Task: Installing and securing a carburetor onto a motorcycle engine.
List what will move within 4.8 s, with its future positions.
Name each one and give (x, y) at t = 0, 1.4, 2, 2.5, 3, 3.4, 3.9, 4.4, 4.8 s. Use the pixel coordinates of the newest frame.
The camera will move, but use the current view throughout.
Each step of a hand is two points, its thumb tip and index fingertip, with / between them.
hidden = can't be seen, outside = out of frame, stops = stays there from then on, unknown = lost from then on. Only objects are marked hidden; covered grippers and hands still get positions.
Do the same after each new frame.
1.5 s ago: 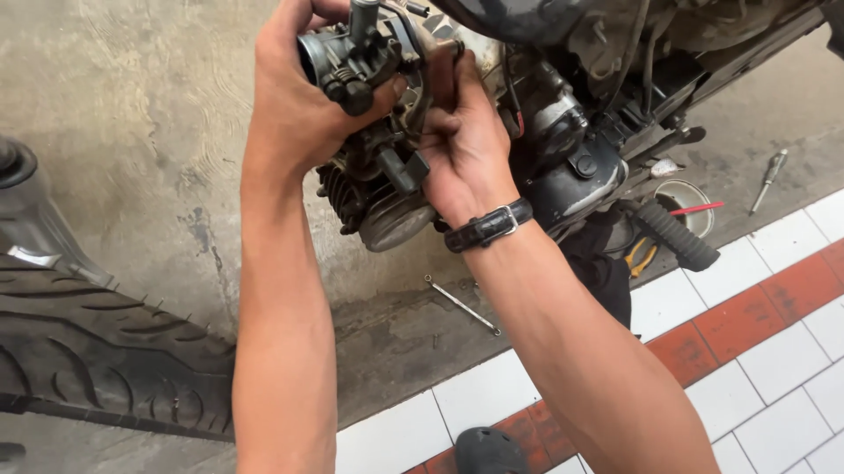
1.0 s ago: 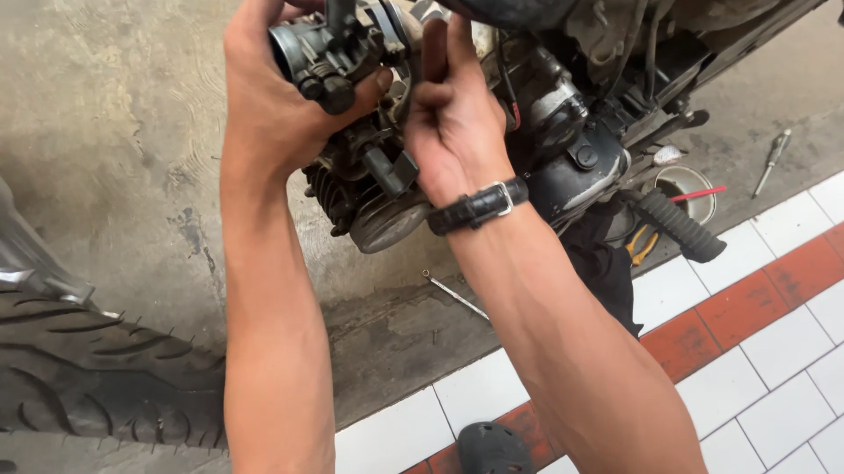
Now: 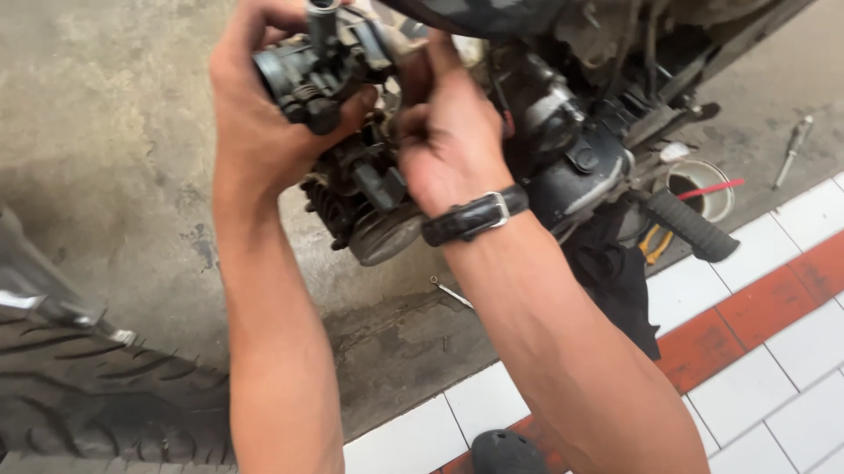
grey metal carburetor: (314, 76) (304, 87) (301, 80) (302, 79) (279, 87) (262, 92) (302, 72) (304, 70) (322, 76)
small silver bolt: hidden hidden hidden hidden (522, 343) (509, 350) (496, 357) stops
left hand: (368, 94)/(321, 37) (365, 100)/(307, 44) (364, 87)/(309, 35) (363, 95)/(307, 44) (337, 138)/(317, 125) (333, 100)/(308, 96) (375, 114)/outside (350, 118)/outside (334, 86)/(277, 17)
right hand: (442, 36)/(429, 36) (436, 63)/(426, 45) (428, 38)/(418, 25) (431, 41)/(418, 35) (510, 335)/(497, 321) (451, 333)/(442, 326) (477, 350)/(477, 343) stops

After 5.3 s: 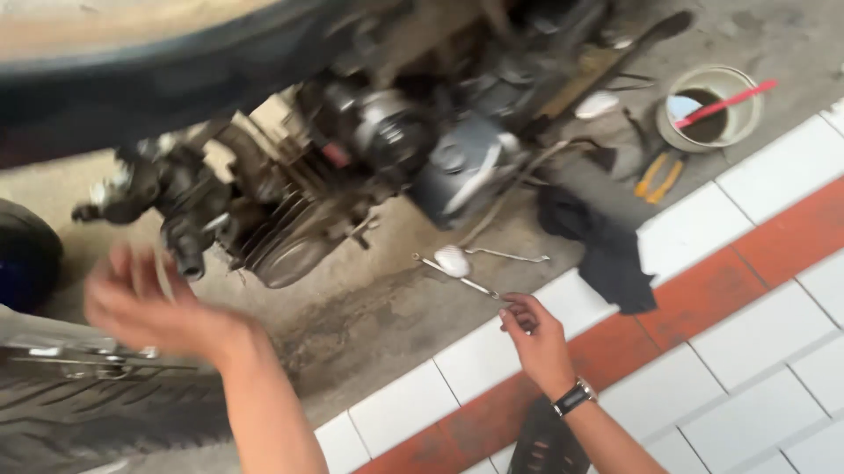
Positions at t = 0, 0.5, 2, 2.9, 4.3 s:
left hand: (110, 292)/(114, 266) (626, 337)/(599, 321) unknown
right hand: (506, 312)/(508, 301) outside/(812, 401) outside outside (406, 163)/(401, 175)

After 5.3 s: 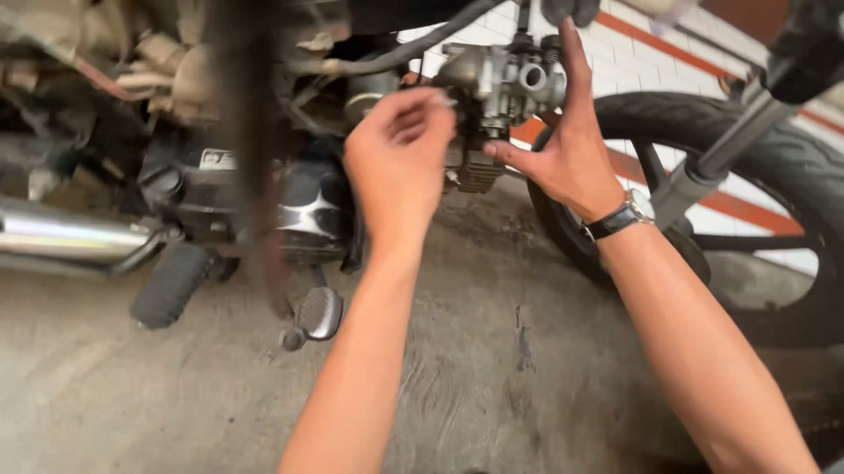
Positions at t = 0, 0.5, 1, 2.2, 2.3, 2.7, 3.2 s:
grey metal carburetor: (525, 83) (487, 18) (471, 4) outside outside (511, 20) (457, 5)
small silver bolt: (446, 101) (433, 69) (423, 44) hidden hidden hidden hidden
left hand: (440, 96)/(439, 90) (411, 44)/(410, 38) (408, 29)/(411, 35) (452, 23)/(476, 24) (436, 31)/(461, 30) (430, 63)/(445, 50) (390, 54)/(392, 33)
right hand: (487, 145)/(568, 22) (475, 79)/outside (456, 57)/outside (514, 26)/outside (498, 35)/outside (483, 65)/outside (436, 55)/outside

